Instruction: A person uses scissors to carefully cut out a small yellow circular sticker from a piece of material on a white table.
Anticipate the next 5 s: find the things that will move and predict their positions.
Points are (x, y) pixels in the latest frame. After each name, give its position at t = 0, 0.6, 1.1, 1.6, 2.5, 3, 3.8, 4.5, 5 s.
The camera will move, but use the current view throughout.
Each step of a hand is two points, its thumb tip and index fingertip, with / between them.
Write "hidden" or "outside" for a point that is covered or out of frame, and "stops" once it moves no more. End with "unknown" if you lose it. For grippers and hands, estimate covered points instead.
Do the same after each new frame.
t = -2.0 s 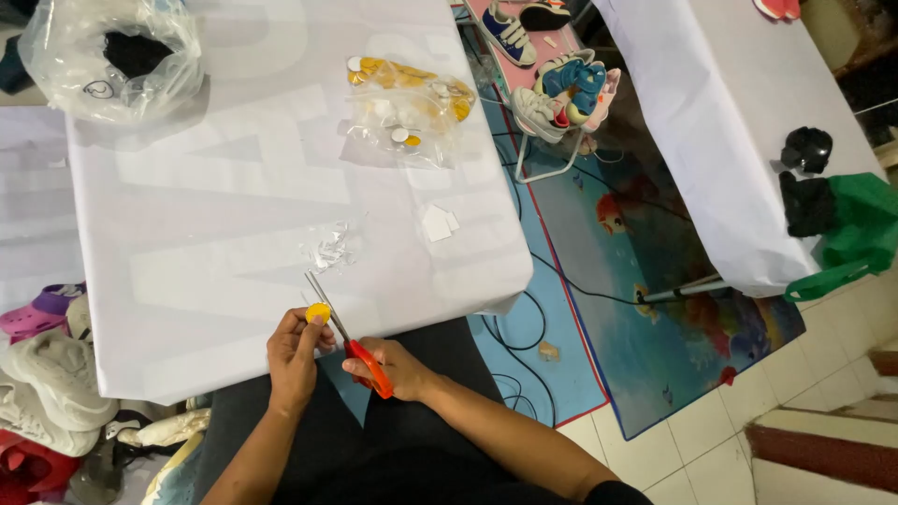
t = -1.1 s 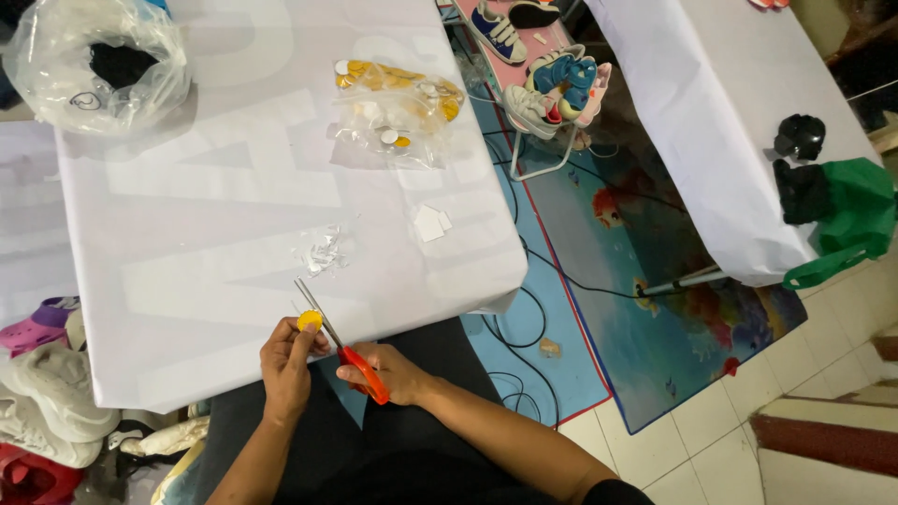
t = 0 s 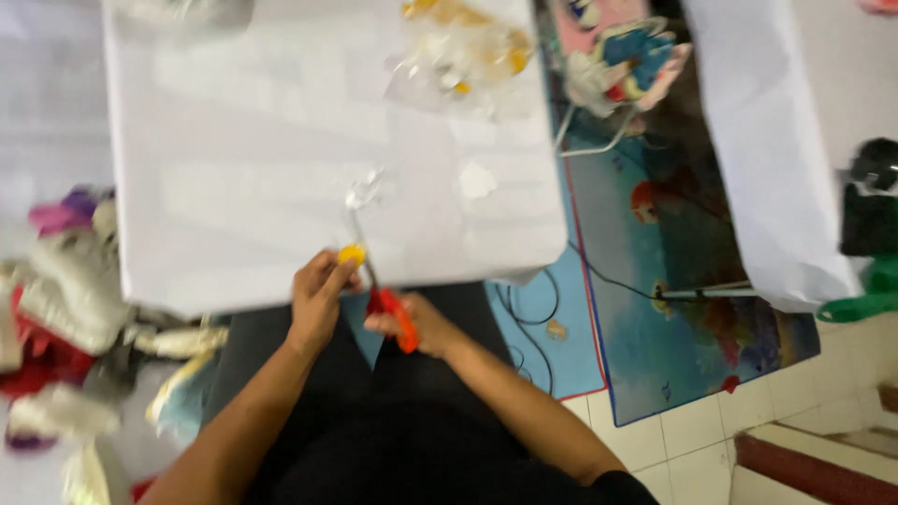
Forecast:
red-handled scissors: (377, 288) (386, 269) (380, 278) (371, 282) (364, 300) stops
round yellow sticker: (352, 255) (369, 238) (361, 247) (342, 255) (335, 264) stops
left hand: (353, 260)/(353, 270) (374, 242)/(368, 255) (363, 252)/(360, 264) (345, 259)/(336, 264) (336, 271)/(330, 255) stops
right hand: (368, 325)/(385, 330) (388, 283)/(375, 315) (373, 295)/(374, 317) (369, 296)/(367, 324) (361, 320)/(365, 334) stops

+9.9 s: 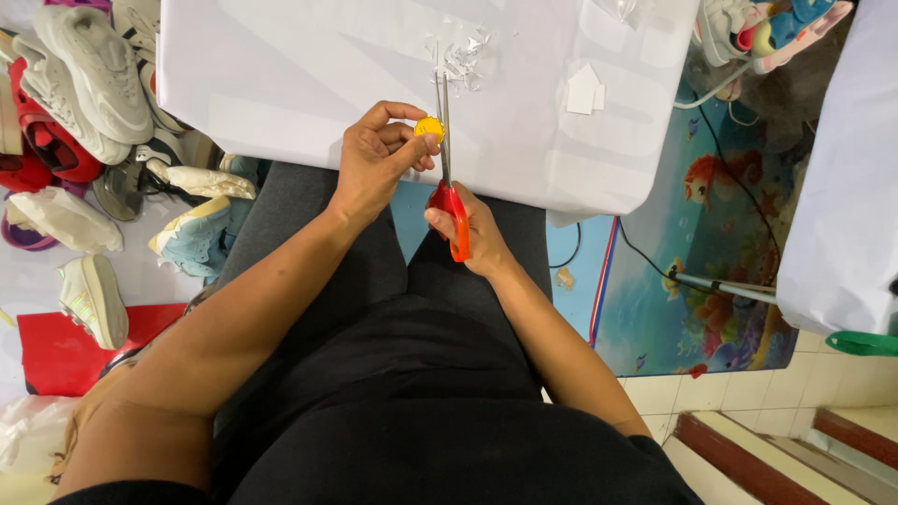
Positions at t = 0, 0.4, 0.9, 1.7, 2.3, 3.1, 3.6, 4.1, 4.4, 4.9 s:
left hand: (434, 138)/(425, 117) (427, 129)/(422, 108) (416, 126)/(422, 101) (422, 129)/(422, 108) (420, 130)/(422, 110) (429, 135)/(423, 115) (438, 137)/(425, 123) (427, 127)/(417, 115) (420, 123)/(424, 108) (422, 131)/(427, 111)
right hand: (423, 211)/(431, 217) (426, 203)/(436, 221) (435, 206)/(431, 228) (438, 204)/(432, 223) (437, 200)/(431, 221) (436, 198)/(428, 212) (438, 203)/(432, 218) (444, 194)/(436, 225) stops

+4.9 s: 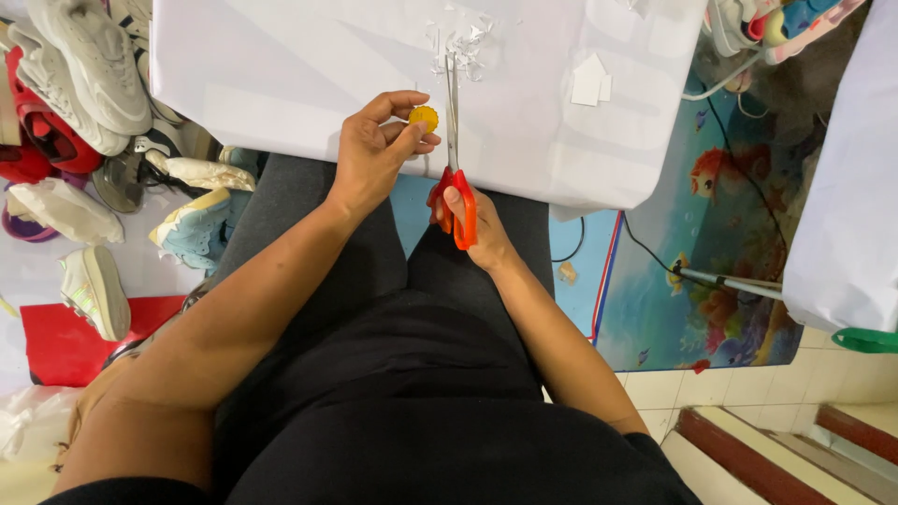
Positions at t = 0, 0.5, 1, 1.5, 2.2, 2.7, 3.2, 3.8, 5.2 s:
red-handled scissors: (453, 166) (452, 167) (450, 167) (448, 168) (449, 168) (450, 170) (450, 174) (440, 179) (449, 173)
round yellow sticker: (422, 119) (419, 115) (421, 111) (422, 116) (422, 118) (417, 117) (409, 124) (407, 117) (403, 116)
left hand: (423, 123)/(428, 102) (418, 122)/(414, 114) (422, 121)/(423, 95) (419, 122)/(415, 99) (410, 115)/(425, 100) (413, 123)/(423, 99) (407, 133)/(412, 105) (406, 127)/(408, 116) (401, 124)/(402, 99)
right hand: (449, 189)/(437, 217) (449, 189)/(437, 219) (448, 193)/(435, 219) (445, 192)/(436, 218) (445, 192)/(435, 215) (444, 190)/(436, 218) (439, 190)/(436, 217) (418, 218)/(432, 225) (432, 196)/(433, 219)

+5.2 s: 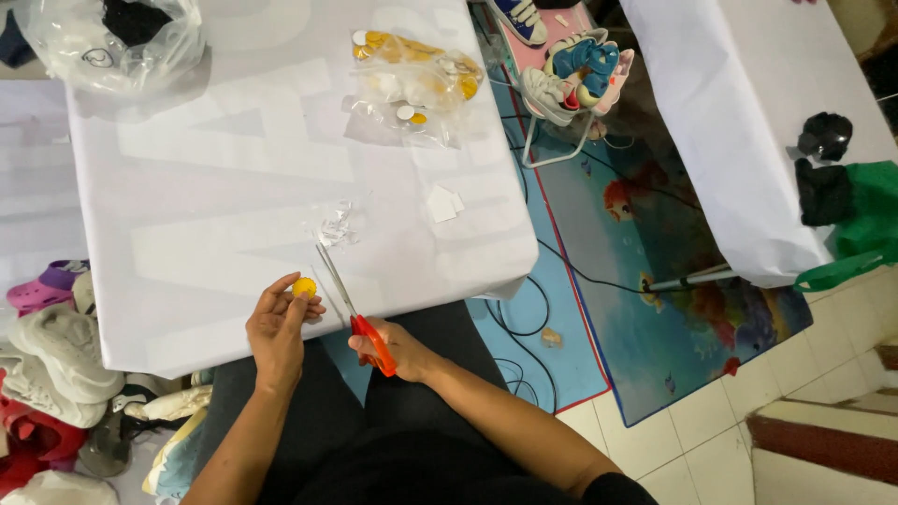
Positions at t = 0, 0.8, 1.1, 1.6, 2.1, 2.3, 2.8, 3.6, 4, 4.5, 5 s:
red-handled scissors: (354, 314) (354, 316) (347, 320) (362, 298) (350, 307) (348, 311) (345, 320) stops
round yellow sticker: (303, 288) (305, 284) (304, 286) (315, 266) (312, 274) (309, 278) (307, 289) stops
left hand: (303, 294)/(298, 275) (305, 291)/(300, 272) (304, 292)/(301, 273) (315, 273)/(309, 252) (312, 282)/(308, 260) (312, 287)/(305, 265) (311, 298)/(304, 275) stops
right hand: (343, 339)/(356, 356) (344, 364)/(352, 358) (338, 356)/(350, 358) (355, 318)/(366, 337) (345, 328)/(357, 347) (344, 332)/(355, 351) (345, 341)/(355, 360) stops

